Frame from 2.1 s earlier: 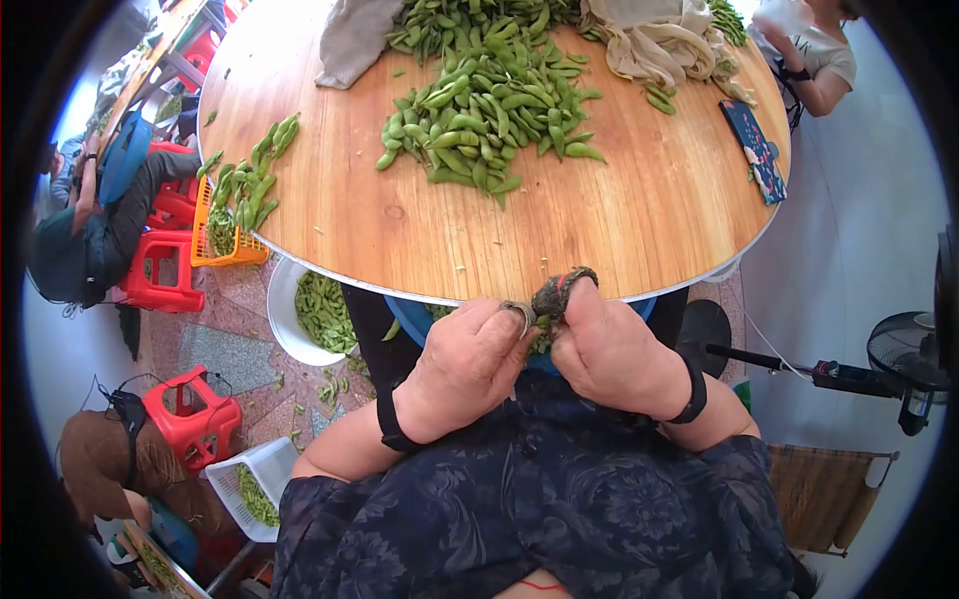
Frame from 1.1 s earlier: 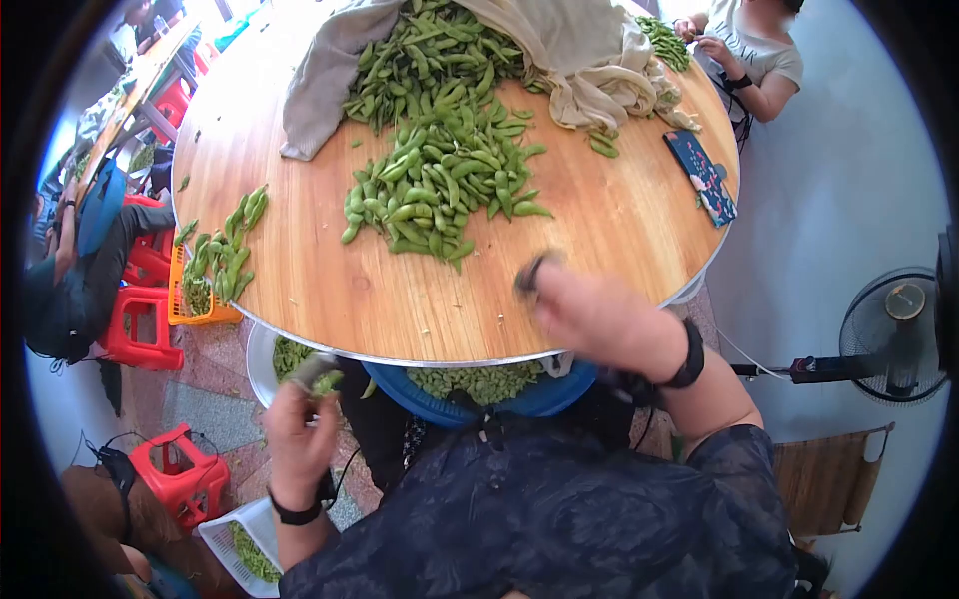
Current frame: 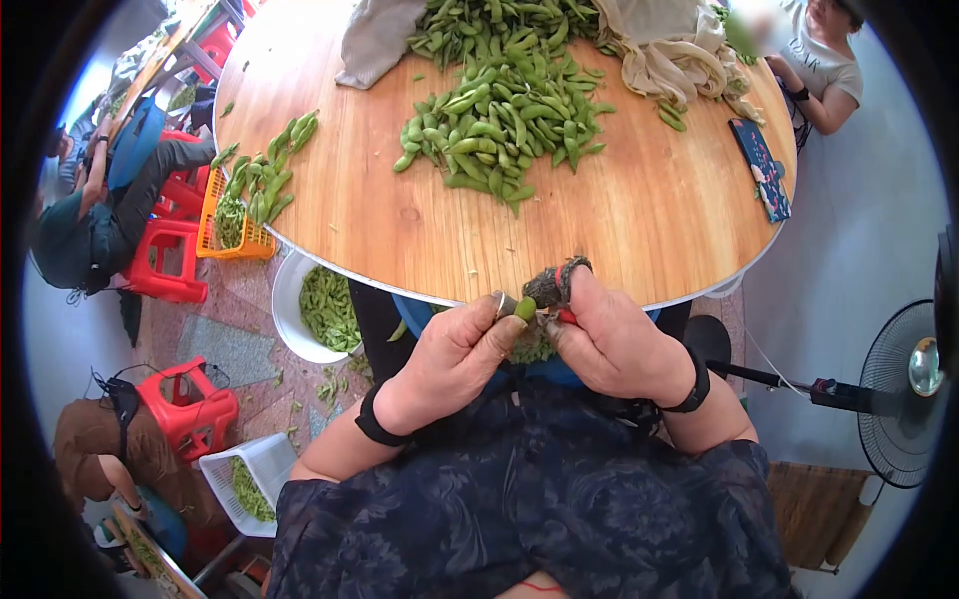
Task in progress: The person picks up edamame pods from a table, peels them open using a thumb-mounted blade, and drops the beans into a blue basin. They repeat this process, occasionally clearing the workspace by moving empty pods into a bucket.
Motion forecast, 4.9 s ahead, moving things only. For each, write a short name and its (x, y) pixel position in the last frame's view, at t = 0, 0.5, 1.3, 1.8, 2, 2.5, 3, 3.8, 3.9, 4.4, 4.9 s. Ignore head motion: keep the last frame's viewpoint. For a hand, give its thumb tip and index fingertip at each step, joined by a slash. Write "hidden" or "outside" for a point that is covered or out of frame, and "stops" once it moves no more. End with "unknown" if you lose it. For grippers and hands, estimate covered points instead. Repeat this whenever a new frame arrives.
small red-handled knife: (566, 316) hidden hidden hidden hidden (597, 297) (600, 314) (605, 342) (600, 339) (608, 327) (603, 316)
green edamame pod: (524, 310) (535, 326) (335, 286) hidden hidden hidden hidden hidden hidden hidden hidden
green edamame pod: hidden hidden hidden (615, 179) (586, 276) (550, 294) (554, 335) (557, 314) (553, 312) (565, 339) (557, 320)
left hand: (519, 325)/(525, 329) (525, 338)/(515, 335) (344, 303)/(334, 290) (422, 320)/(422, 292) (554, 292)/(557, 249) (550, 301)/(546, 304) (542, 309)/(552, 336) (545, 323)/(569, 314) (542, 318)/(563, 308) (547, 328)/(554, 313) (549, 335)/(560, 328)
right hand: (556, 323)/(559, 297) (549, 335)/(551, 310) (630, 187)/(637, 169) (641, 190)/(648, 170) (620, 288)/(611, 239) (585, 311)/(573, 285) (574, 338)/(571, 319) (580, 331)/(566, 299) (563, 337)/(567, 301) (571, 340)/(566, 318) (584, 327)/(574, 298)

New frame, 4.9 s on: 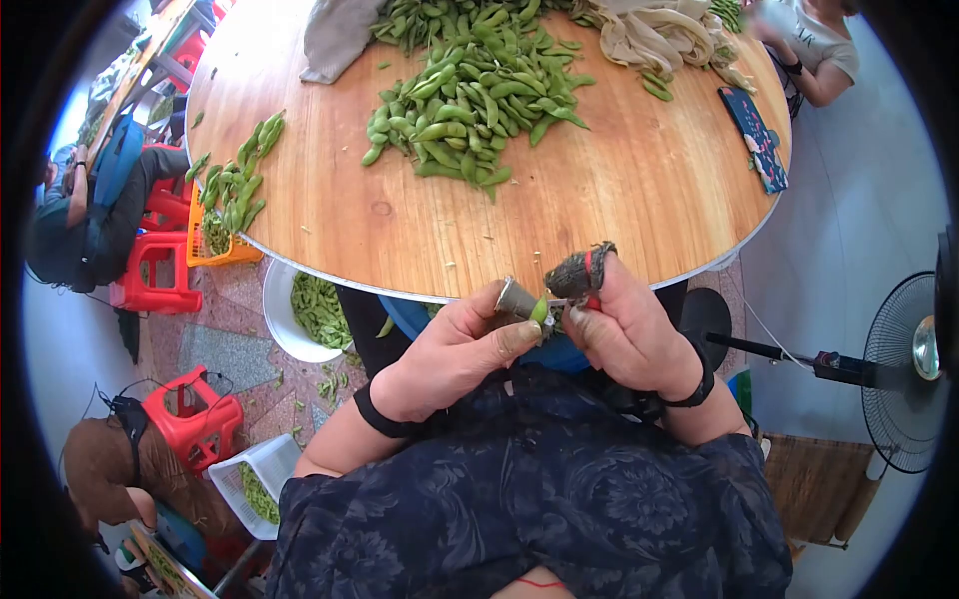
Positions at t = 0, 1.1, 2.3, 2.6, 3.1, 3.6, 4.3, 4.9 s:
small red-handled knife: (590, 304) hidden (578, 282) (572, 283) (556, 303) (571, 327) (593, 366) (582, 371)
green edamame pod: (539, 311) (566, 365) hidden hidden hidden hidden hidden hidden
green edamame pod: (568, 115) (568, 115) (520, 268) (515, 281) (529, 307) (532, 304) (534, 332) (518, 307)
left hand: (531, 329)/(545, 320) (544, 348)/(549, 341) (508, 284)/(536, 247) (507, 306)/(530, 303) (517, 329)/(522, 311) (506, 321)/(506, 302) (514, 346)/(520, 386) (509, 330)/(516, 363)
right hand: (570, 317)/(558, 287) (575, 341)/(566, 330) (539, 298)/(530, 244) (559, 297)/(549, 263) (545, 317)/(549, 296) (546, 314)/(543, 284) (547, 322)/(523, 323) (533, 313)/(525, 322)

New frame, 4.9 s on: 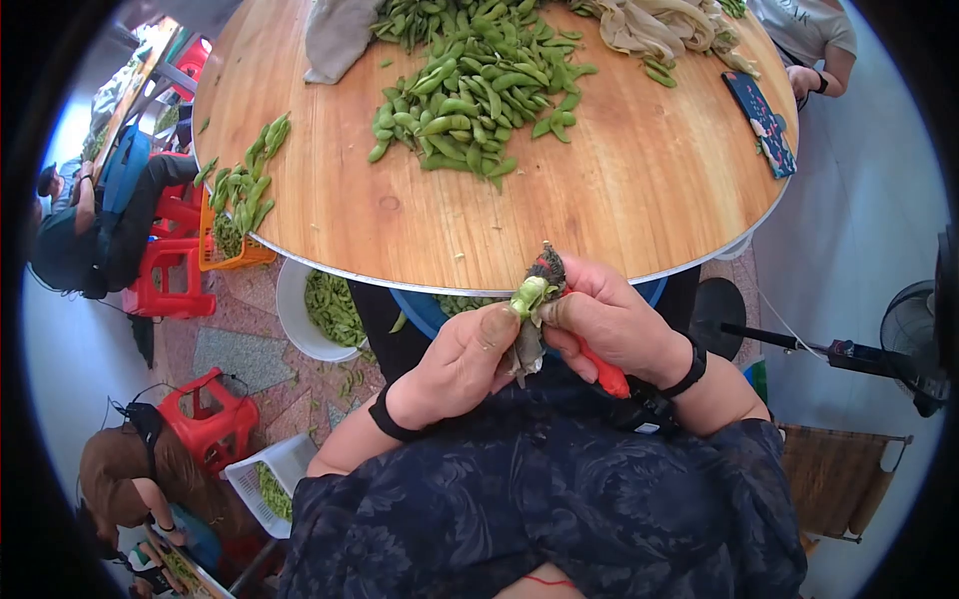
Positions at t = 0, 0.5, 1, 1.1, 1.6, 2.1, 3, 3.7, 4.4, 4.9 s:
small red-handled knife: (593, 359) hidden hidden hidden hidden (570, 364) hidden (629, 155) (565, 292) hidden
green edamame pod: (527, 297) (529, 329) (537, 357) (538, 357) (533, 363) (532, 385) (370, 324) hidden hidden hidden
green edamame pod: hidden hidden hidden hidden hidden hidden hidden (577, 128) (515, 292) (532, 320)
left hand: (518, 319)/(527, 353) (524, 344)/(506, 358) (537, 374)/(517, 373) (535, 373)/(518, 371) (526, 362)/(517, 375) (516, 390)/(512, 376) (382, 345)/(384, 347) (262, 328)/(280, 338) (506, 303)/(515, 314) (517, 327)/(503, 328)
right hand: (543, 302)/(534, 310) (559, 322)/(561, 299) (564, 366)/(589, 347) (560, 359)/(582, 342) (552, 352)/(561, 333) (540, 375)/(516, 352) (573, 330)/(575, 313) (589, 120)/(587, 113) (556, 305)/(543, 272) (550, 322)/(540, 300)

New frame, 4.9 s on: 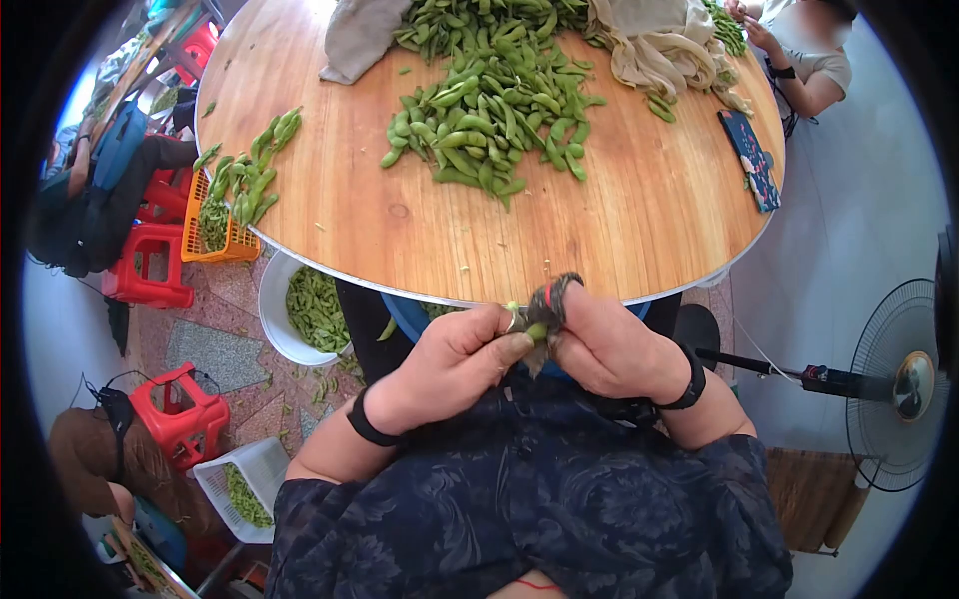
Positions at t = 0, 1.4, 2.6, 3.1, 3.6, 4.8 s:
green edamame pod: (535, 332) (541, 367) hidden hidden hidden hidden
left hand: (521, 339)/(506, 340) (502, 381)/(510, 364) (282, 324)/(295, 316) (471, 388)/(498, 351) (473, 367)/(491, 299) (531, 293)/(542, 348)
right hand: (552, 335)/(544, 315) (546, 359)/(523, 345) (598, 176)/(606, 153) (496, 351)/(486, 320) (591, 147)/(595, 129) (577, 337)/(572, 324)

